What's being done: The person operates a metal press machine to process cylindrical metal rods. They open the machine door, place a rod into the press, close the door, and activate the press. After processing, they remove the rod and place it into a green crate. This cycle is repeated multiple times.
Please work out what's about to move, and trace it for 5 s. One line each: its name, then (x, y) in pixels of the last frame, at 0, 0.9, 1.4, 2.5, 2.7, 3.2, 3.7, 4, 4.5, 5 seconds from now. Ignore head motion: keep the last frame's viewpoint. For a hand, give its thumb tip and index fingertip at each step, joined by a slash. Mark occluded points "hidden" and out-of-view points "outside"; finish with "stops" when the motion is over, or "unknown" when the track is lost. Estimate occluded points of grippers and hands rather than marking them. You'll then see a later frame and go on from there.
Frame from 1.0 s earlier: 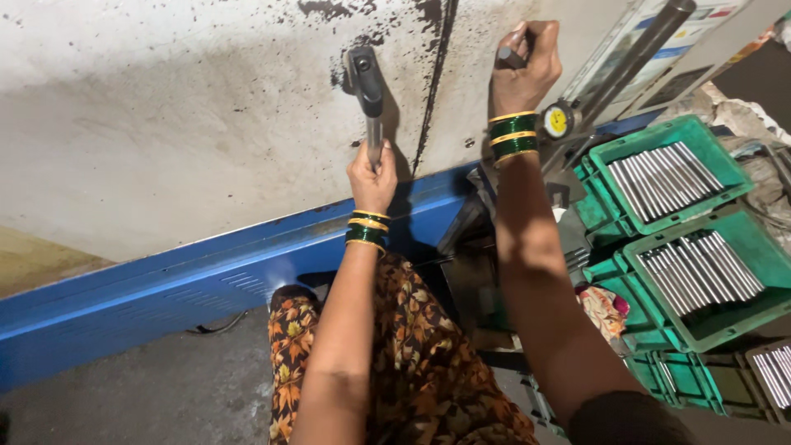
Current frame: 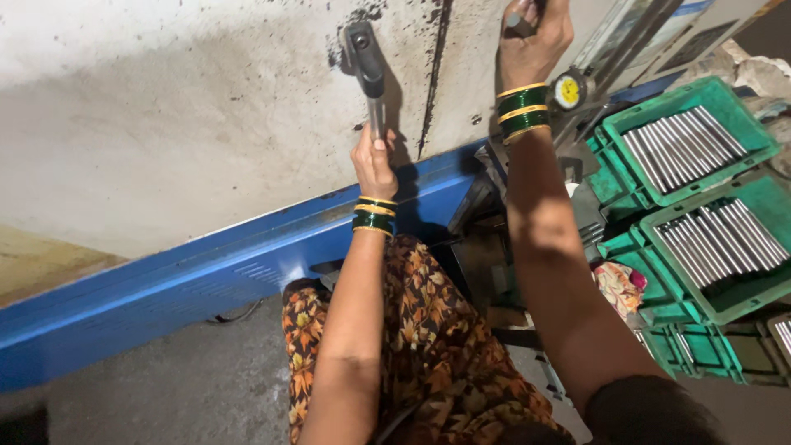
sliding machine door: (501, 68) (523, 44) (525, 65) (519, 58) (519, 58) (516, 60) stops
right hand: outside outside (530, 6)/(546, 6) outside outside outside outside outside outside outside

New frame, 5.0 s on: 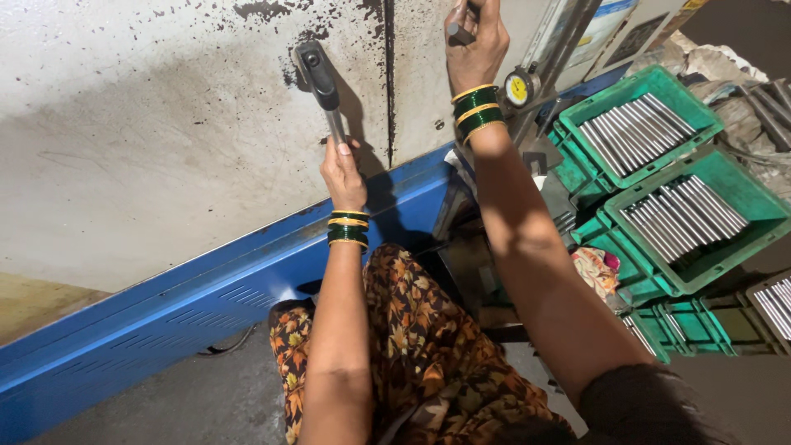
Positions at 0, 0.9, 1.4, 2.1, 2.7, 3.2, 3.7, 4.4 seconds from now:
ratchet wrench: (330, 105) (330, 104) (330, 105) (329, 104) (329, 105) (330, 105) (310, 113) (136, 177)
metal rod: (459, 28) (458, 28) (459, 29) (458, 27) (458, 28) (459, 28) (462, 27) (437, 105)
sliding machine door: (456, 63) (457, 63) (457, 63) (455, 62) (455, 62) (458, 62) (464, 63) (469, 29)
left hand: (342, 143)/(354, 144) (342, 143)/(355, 144) (342, 142)/(355, 144) (342, 141)/(355, 144) (342, 142)/(354, 144) (344, 142)/(355, 145) (329, 148)/(335, 148) (182, 200)/(190, 202)
right hand: outside outside outside outside outside outside outside/(473, 1) (414, 68)/(423, 66)

